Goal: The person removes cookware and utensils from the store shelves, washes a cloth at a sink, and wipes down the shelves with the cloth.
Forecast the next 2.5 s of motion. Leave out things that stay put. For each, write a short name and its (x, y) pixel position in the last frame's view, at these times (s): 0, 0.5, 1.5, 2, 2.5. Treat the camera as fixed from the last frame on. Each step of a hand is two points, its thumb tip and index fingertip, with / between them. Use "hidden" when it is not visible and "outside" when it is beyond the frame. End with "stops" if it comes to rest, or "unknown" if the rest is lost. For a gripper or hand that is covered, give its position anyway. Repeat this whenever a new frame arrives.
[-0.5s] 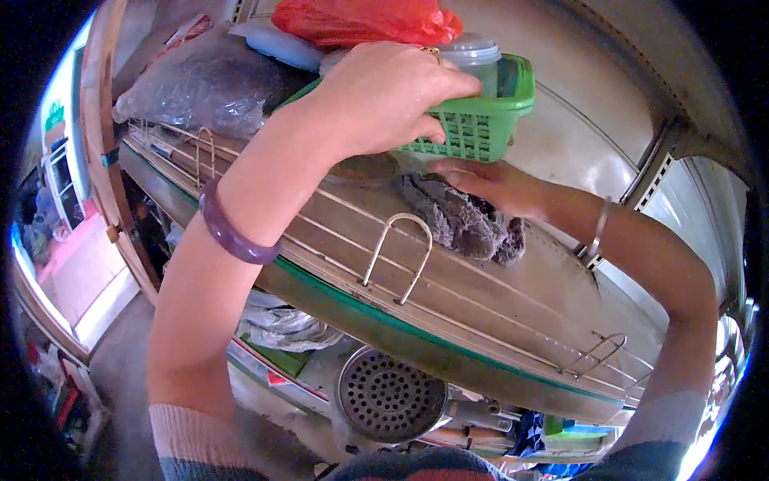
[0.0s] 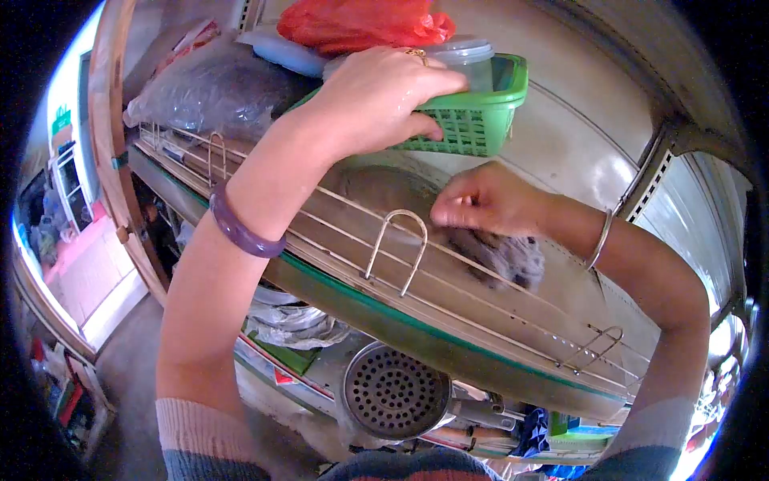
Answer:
green plastic basket with containers and a red bag: (457, 114) (455, 117) (464, 172) hidden hidden
round shallow plate: (384, 196) (399, 208) hidden hidden outside
left hand: (427, 130)/(445, 91) (426, 130)/(444, 92) (436, 185)/(456, 153) unknown
right hand: (445, 225)/(441, 216) (477, 255)/(475, 236) (702, 368)/(702, 370) unknown

